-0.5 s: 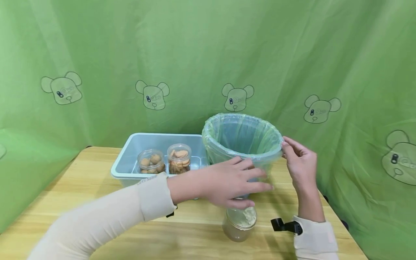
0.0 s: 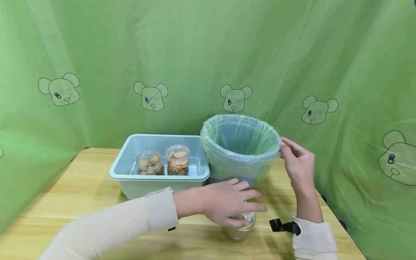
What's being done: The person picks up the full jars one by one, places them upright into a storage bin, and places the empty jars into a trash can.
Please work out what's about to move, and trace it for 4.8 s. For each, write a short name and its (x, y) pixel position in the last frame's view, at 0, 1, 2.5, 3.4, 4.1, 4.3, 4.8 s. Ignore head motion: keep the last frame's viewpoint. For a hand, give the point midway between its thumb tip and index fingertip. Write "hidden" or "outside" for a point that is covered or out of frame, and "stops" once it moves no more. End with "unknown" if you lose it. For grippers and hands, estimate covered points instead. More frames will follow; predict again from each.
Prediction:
empty clear jar with gold lid: (239, 222) (239, 222) (240, 221) (245, 211) (260, 200) (265, 188) (265, 152)
left hand: (267, 216) (260, 224) (259, 224) (263, 217) (282, 200) (288, 190) (287, 152)

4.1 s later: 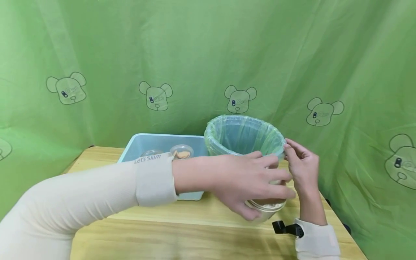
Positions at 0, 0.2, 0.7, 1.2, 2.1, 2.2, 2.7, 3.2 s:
empty clear jar with gold lid: (264, 201) (270, 189) (270, 153) (252, 133) (246, 137) (245, 138) hidden hidden
left hand: (286, 202) (293, 192) (291, 153) (271, 132) (262, 139) (263, 140) (265, 139) (265, 134)

